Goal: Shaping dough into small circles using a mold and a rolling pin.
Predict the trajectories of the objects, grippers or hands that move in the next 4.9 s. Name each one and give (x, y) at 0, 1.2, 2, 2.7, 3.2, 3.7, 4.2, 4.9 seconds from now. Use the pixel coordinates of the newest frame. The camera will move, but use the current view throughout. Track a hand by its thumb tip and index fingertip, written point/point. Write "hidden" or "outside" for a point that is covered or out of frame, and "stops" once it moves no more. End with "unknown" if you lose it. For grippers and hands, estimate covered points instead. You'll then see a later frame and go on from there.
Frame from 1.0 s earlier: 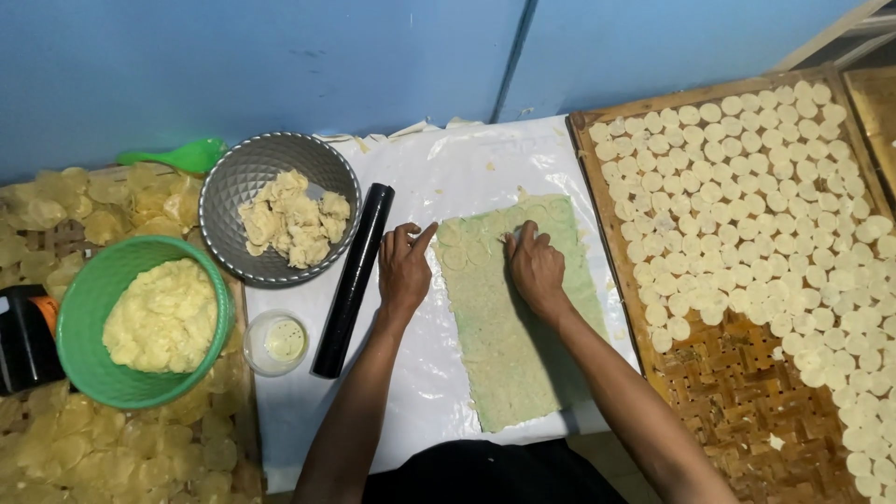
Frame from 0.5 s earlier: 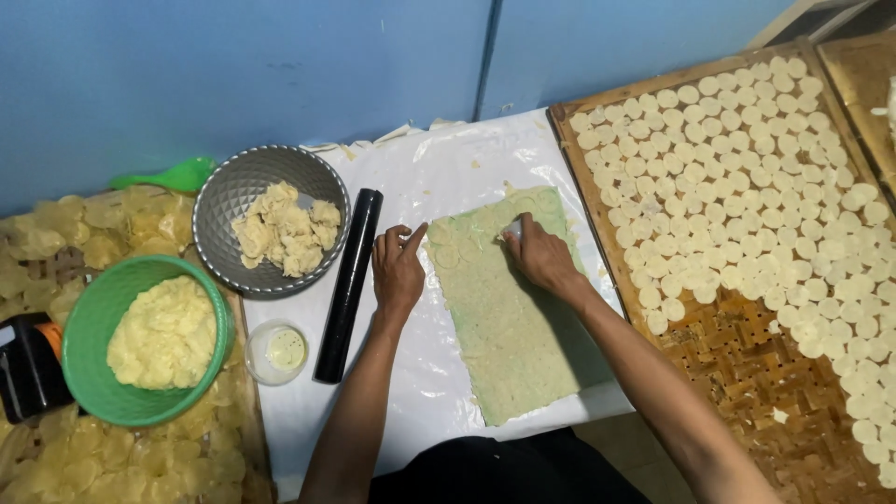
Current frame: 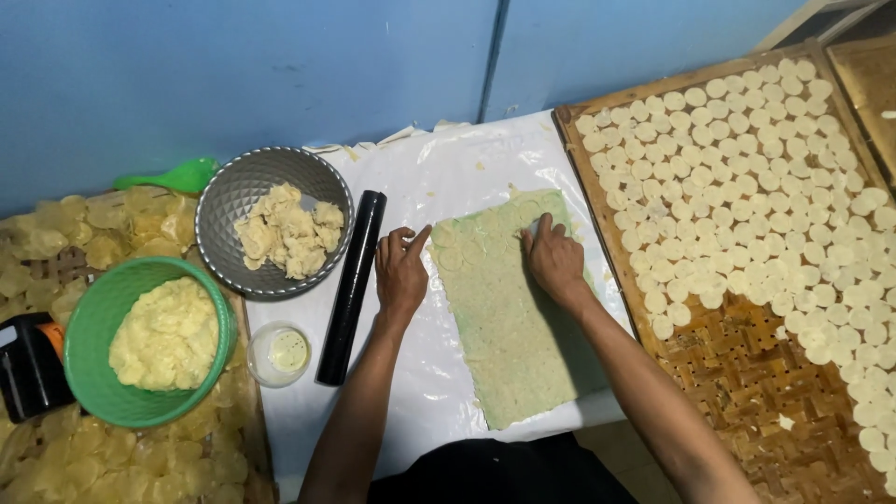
small white round dough mold: (535, 230) (557, 222) (473, 278) (448, 276) (448, 278) (478, 275) (476, 273) (507, 263)
right hand: (524, 234)/(544, 227) (545, 223)/(566, 220) (466, 284)/(480, 264) (444, 286)/(460, 268) (443, 288)/(456, 269) (471, 284)/(485, 264) (465, 280)/(485, 265) (500, 273)/(514, 256)

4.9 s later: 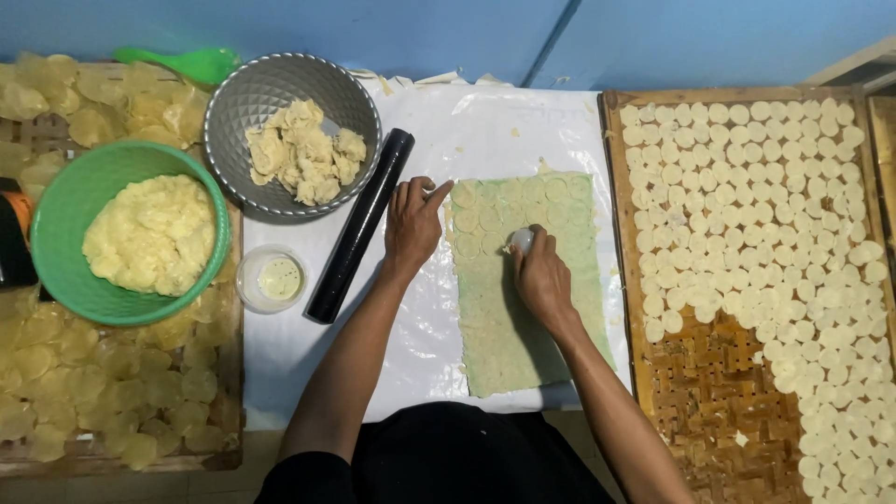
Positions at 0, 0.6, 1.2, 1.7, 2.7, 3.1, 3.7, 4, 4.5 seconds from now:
small white round dough mold: (522, 239) (513, 237) (545, 237) (543, 237) (586, 246) (565, 237) (583, 239) (597, 239) (584, 237)
right hand: (514, 247)/(530, 234) (503, 244)/(521, 230) (533, 241)/(551, 231) (532, 239)/(554, 235) (575, 244)/(591, 237) (559, 236)/(575, 230) (570, 241)/(585, 233) (586, 247)/(603, 234) (576, 239)/(592, 235)

